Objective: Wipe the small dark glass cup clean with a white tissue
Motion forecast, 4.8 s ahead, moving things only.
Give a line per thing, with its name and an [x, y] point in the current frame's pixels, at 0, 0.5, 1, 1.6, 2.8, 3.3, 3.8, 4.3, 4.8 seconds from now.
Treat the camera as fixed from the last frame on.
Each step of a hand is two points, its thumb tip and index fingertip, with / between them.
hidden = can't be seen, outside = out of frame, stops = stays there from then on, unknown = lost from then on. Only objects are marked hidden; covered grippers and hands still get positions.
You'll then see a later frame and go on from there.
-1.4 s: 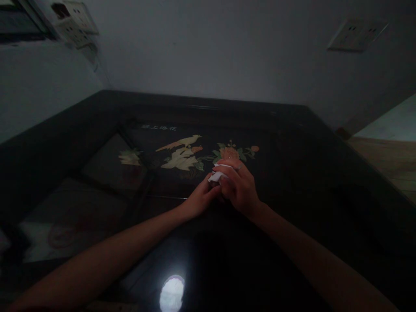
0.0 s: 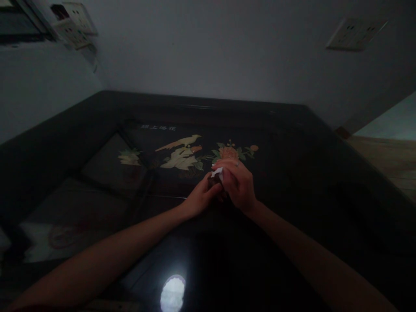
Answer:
white tissue: [218, 172] [227, 160] [215, 175] [229, 162] [228, 161] [212, 179] [230, 162] [212, 177] [229, 164]
right hand: [225, 170]/[212, 170] [237, 164]/[227, 169] [221, 178]/[209, 172] [238, 163]/[227, 169] [238, 163]/[221, 164] [217, 180]/[206, 172] [236, 162]/[221, 166] [218, 178]/[207, 171] [233, 160]/[218, 165]

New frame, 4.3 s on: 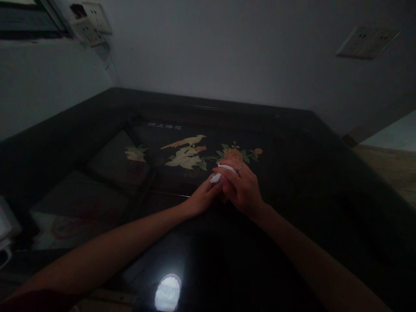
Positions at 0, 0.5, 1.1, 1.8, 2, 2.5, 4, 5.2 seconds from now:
small dark glass cup: [220, 185] [226, 180] [226, 180] [226, 179] [220, 184] [221, 181] [218, 183] [222, 181]
white tissue: [217, 177] [234, 166] [217, 178] [230, 165] [221, 173] [227, 170] [220, 174] [228, 172]
right hand: [223, 178]/[213, 171] [239, 161]/[224, 165] [223, 179]/[212, 172] [241, 166]/[224, 164] [227, 177]/[216, 168] [236, 167]/[220, 167] [225, 178]/[216, 170] [229, 165]/[225, 174]

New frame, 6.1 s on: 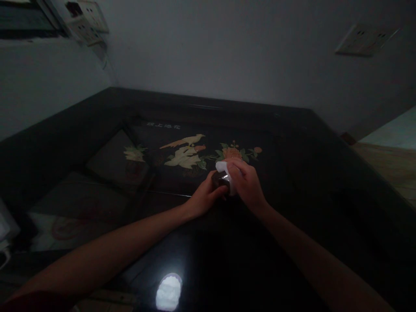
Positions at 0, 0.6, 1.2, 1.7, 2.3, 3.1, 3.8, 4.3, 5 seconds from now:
small dark glass cup: [222, 181] [221, 180] [218, 181] [218, 177] [215, 179] [226, 176] [220, 180] [229, 176] [233, 177]
white tissue: [225, 170] [225, 167] [218, 168] [217, 165] [219, 167] [230, 159] [222, 165] [234, 159] [244, 161]
left hand: [228, 186]/[224, 174] [226, 184]/[225, 176] [218, 178]/[226, 183] [217, 176]/[226, 180] [218, 175]/[225, 175] [220, 181]/[225, 177] [223, 180]/[226, 180] [227, 184]/[229, 170] [231, 186]/[220, 177]
right hand: [229, 163]/[220, 168] [228, 164]/[218, 167] [225, 171]/[213, 168] [223, 171]/[211, 165] [217, 176]/[207, 168] [241, 160]/[227, 171] [230, 170]/[218, 168] [242, 160]/[227, 163] [253, 160]/[238, 168]

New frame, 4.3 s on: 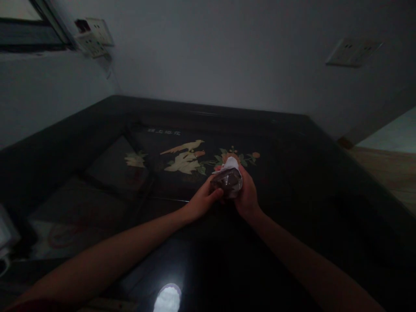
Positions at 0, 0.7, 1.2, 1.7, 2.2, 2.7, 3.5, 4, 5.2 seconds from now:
small dark glass cup: [227, 182] [231, 183] [223, 182] [219, 181] [221, 178] [216, 180] [216, 185] [216, 185] [223, 180]
white tissue: [231, 165] [241, 167] [230, 167] [231, 169] [242, 166] [227, 172] [219, 176] [219, 176] [230, 169]
left hand: [225, 190]/[227, 175] [229, 192]/[219, 183] [229, 189]/[231, 179] [227, 188]/[222, 174] [215, 175]/[223, 171] [218, 176]/[223, 177] [216, 174]/[224, 178] [216, 174]/[224, 178] [216, 173]/[228, 173]
right hand: [240, 166]/[226, 169] [250, 166]/[235, 174] [236, 167]/[225, 164] [238, 166]/[226, 170] [253, 155]/[245, 160] [229, 175]/[220, 164] [218, 180]/[213, 171] [220, 180]/[215, 169] [236, 168]/[226, 174]

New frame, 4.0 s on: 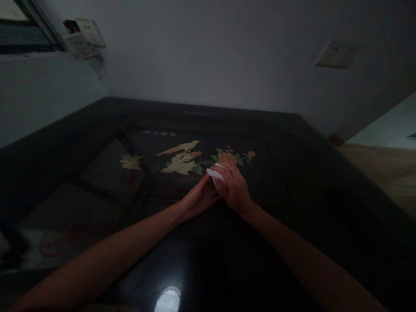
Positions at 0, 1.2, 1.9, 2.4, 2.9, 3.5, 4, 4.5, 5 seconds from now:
small dark glass cup: [213, 185] [219, 179] [219, 179] [212, 185] [220, 179] [216, 182] [218, 183] [219, 180] [215, 185]
white tissue: [215, 175] [225, 168] [225, 167] [212, 174] [226, 165] [219, 171] [223, 167] [226, 166] [215, 171]
right hand: [216, 179]/[211, 168] [231, 167]/[222, 173] [232, 167]/[220, 169] [216, 178]/[208, 171] [232, 165]/[219, 170] [223, 169]/[215, 171] [224, 168]/[215, 169] [229, 165]/[218, 171] [218, 176]/[210, 170]

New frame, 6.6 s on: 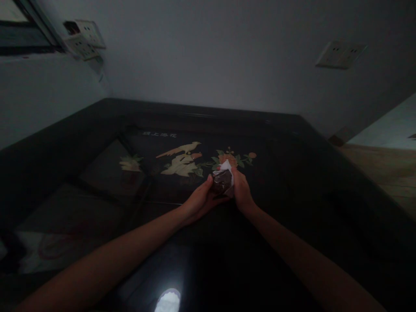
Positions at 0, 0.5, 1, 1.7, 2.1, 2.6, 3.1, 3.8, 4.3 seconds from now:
small dark glass cup: [221, 182] [221, 182] [221, 183] [217, 184] [221, 183] [215, 189] [222, 183] [219, 185] [216, 187]
white tissue: [227, 168] [211, 176] [227, 169] [221, 174] [228, 169] [215, 174] [227, 168] [226, 172] [219, 174]
right hand: [232, 165]/[219, 170] [213, 183]/[208, 173] [232, 167]/[220, 171] [224, 171]/[214, 172] [233, 167]/[219, 171] [217, 179]/[209, 176] [233, 167]/[219, 170] [228, 170]/[216, 170] [220, 178]/[211, 170]

